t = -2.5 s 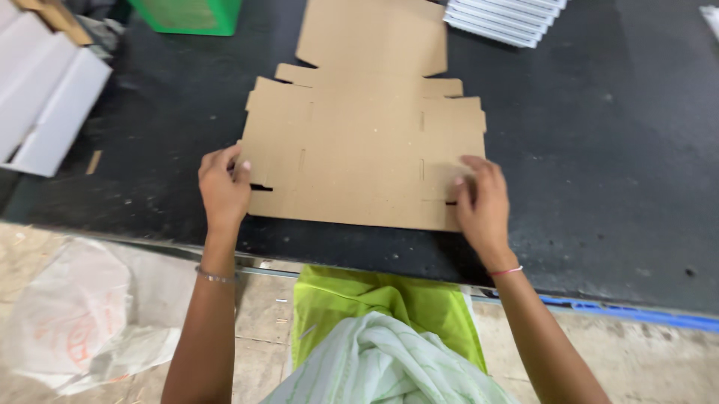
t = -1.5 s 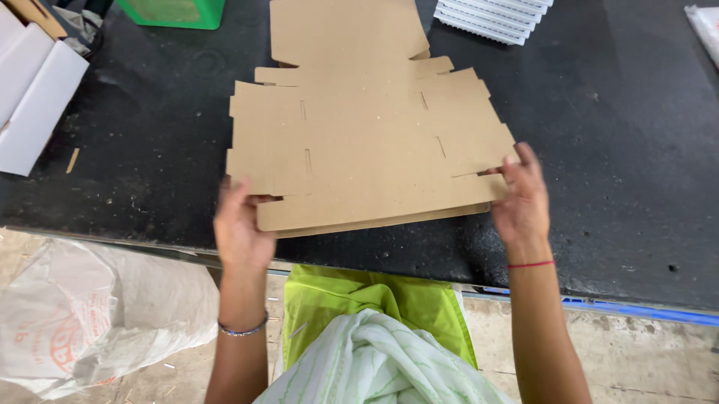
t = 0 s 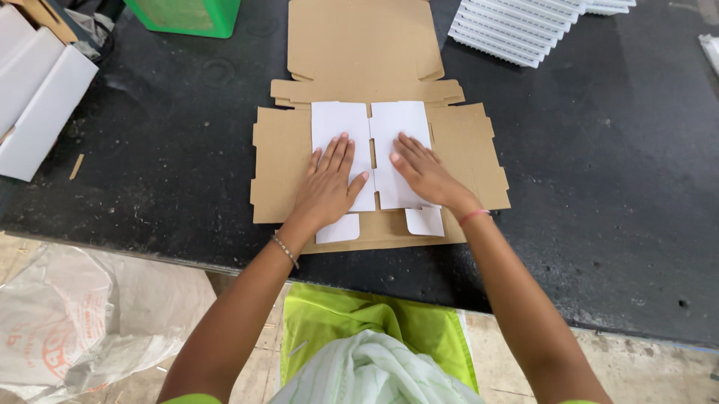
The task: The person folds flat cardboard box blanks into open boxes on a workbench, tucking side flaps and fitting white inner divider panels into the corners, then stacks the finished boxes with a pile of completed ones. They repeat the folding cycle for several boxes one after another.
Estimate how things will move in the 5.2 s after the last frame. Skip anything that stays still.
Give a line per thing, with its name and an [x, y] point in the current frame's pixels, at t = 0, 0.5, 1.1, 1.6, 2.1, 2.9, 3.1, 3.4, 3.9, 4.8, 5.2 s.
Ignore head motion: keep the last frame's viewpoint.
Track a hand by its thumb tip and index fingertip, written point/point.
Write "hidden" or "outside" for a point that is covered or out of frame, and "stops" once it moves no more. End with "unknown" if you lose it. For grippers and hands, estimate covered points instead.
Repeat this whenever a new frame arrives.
brown and white cardboard box blank: [368, 123] [370, 118] [381, 137] [382, 145] [385, 145] [389, 157] [388, 161] [397, 166] [408, 149] [417, 130] [427, 143]
left hand: [365, 174]/[348, 141] [356, 127]/[318, 102] [332, 136]/[319, 106] [360, 143]/[352, 121] [323, 89]/[330, 106] [356, 304]/[337, 264] [362, 288]/[359, 251] [358, 273]/[357, 238] [308, 234]/[312, 209] [316, 92]/[339, 103] [346, 121]/[332, 101]
right hand: [395, 159]/[399, 141] [397, 125]/[425, 102] [429, 142]/[447, 111] [408, 142]/[417, 125] [447, 87]/[434, 111] [454, 294]/[457, 279] [425, 305]/[428, 283] [403, 318]/[401, 292] [441, 254]/[433, 249] [437, 249]/[431, 245] [437, 264]/[392, 236]

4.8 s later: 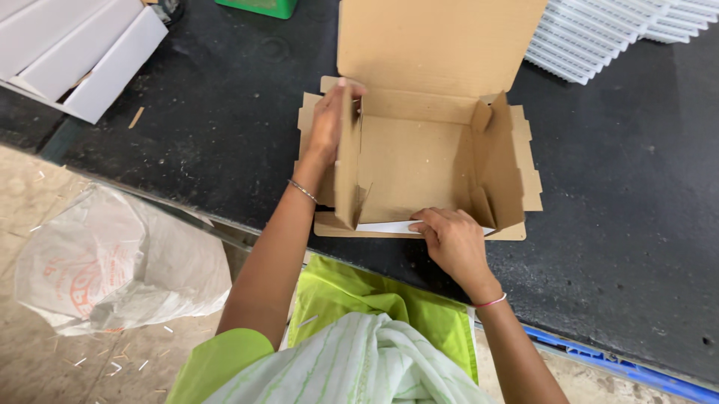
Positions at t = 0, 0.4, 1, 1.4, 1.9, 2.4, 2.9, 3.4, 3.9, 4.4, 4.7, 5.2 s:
brown and white cardboard box blank: [421, 123] [426, 134] [429, 138] [419, 131] [455, 128] [453, 128] [457, 125] [454, 122] [446, 139] [453, 140] [455, 134] [446, 121]
left hand: [341, 80]/[359, 94] [362, 107]/[354, 91] [372, 134]/[349, 97] [367, 135]/[342, 114] [441, 218]/[440, 192] [455, 202]/[435, 192] [453, 201]/[434, 196] [374, 147]/[375, 127] [361, 190]/[375, 182] [442, 248]/[422, 214] [429, 229]/[413, 226] [404, 192]/[403, 156]
right hand: [422, 227]/[418, 223] [418, 236]/[383, 206] [409, 237]/[417, 231] [382, 220]/[393, 195] [476, 220]/[471, 202] [453, 207]/[464, 203] [454, 205]/[467, 208] [565, 197]/[543, 162] [503, 222]/[496, 205] [510, 210]/[483, 189] [498, 200]/[482, 193] [478, 176]/[454, 145]

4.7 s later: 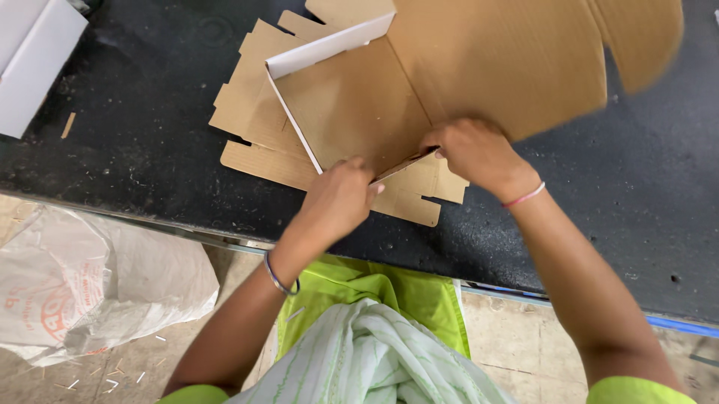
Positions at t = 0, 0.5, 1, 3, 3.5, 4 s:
brown and white cardboard box blank: [393, 95] [389, 84] [384, 91] outside hidden hidden
brown and white cardboard box blank: [256, 107] [256, 107] [256, 107] [256, 107] [368, 103] [368, 98]
left hand: [380, 188]/[366, 188] [358, 158]/[353, 124] [393, 173]/[377, 170] [6, 13]/[8, 20] [99, 236]/[104, 229] [154, 221]/[134, 203]
right hand: [441, 153]/[426, 149] [425, 135]/[400, 107] [400, 177]/[403, 155] [399, 201]/[398, 178] [448, 193]/[445, 182] [584, 189]/[615, 175]

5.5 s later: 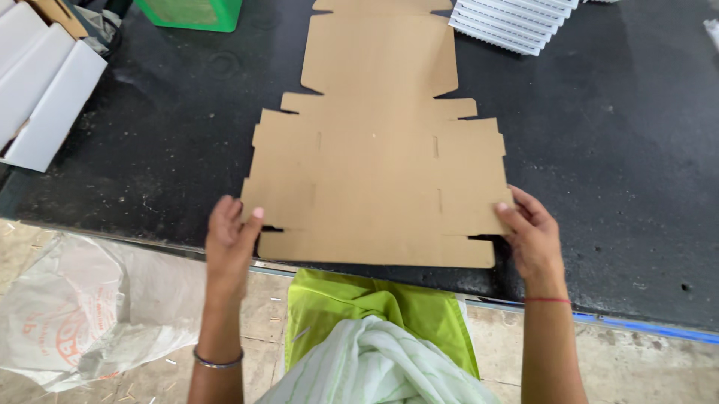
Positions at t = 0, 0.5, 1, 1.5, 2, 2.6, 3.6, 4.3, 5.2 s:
brown and white cardboard box blank: [376, 140] [377, 135] [381, 127] [381, 129] [379, 128] [379, 140] [381, 145] [390, 165] [407, 181]
left hand: [256, 214]/[229, 195] [286, 211]/[277, 190] [383, 236]/[360, 197] [368, 191]/[359, 155] [354, 135]/[325, 111] [332, 141]/[315, 106] [346, 102]/[344, 111] [220, 196]/[243, 178] [377, 273]/[362, 242]
right hand: [500, 206]/[502, 189] [488, 205]/[491, 188] [374, 216]/[399, 182] [397, 176]/[400, 155] [406, 136]/[438, 111] [426, 149]/[446, 115] [425, 95]/[424, 122] [582, 195]/[528, 197] [422, 301]/[407, 269]

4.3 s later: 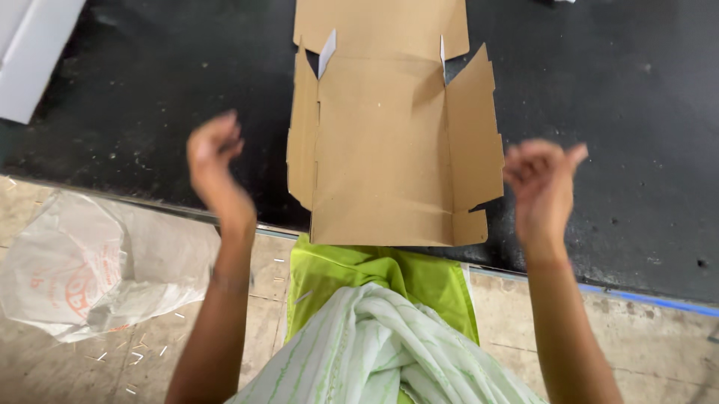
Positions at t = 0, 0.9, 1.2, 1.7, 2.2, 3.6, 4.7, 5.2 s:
brown and white cardboard box blank: [384, 118] [401, 135] [402, 119] [402, 102] [403, 108] [391, 112] [391, 109] [406, 108]
left hand: [208, 144]/[233, 128] [365, 226]/[352, 195] [259, 191]/[285, 163] [303, 34]/[333, 46] [299, 62]/[315, 63] [340, 128]/[310, 102] [424, 180]/[404, 179] [311, 131]/[306, 90]
right hand: [580, 154]/[525, 156] [410, 255]/[396, 224] [416, 220]/[414, 213] [413, 215]/[410, 209] [414, 216]/[414, 209] [375, 217]/[385, 195] [415, 188]/[437, 182] [474, 197]/[461, 179]

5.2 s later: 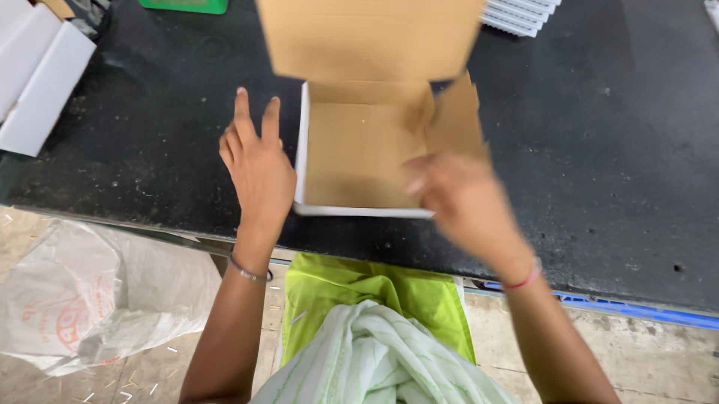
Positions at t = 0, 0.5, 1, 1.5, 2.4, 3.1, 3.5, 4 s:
brown and white cardboard box blank: [368, 118] [380, 108] stops
left hand: [288, 142]/[281, 106] [378, 225]/[343, 192] [364, 214]/[353, 204] [349, 182]/[349, 163] [358, 187]/[356, 158] [366, 187]/[368, 166] [376, 183]/[362, 183] [376, 181]/[361, 186]
right hand: [434, 195]/[421, 179] [443, 189]/[426, 154] [434, 177]/[402, 166] [415, 150]/[399, 143] [393, 178]/[383, 149] [391, 181]/[388, 162] [379, 187]/[386, 169] [374, 190]/[389, 171]

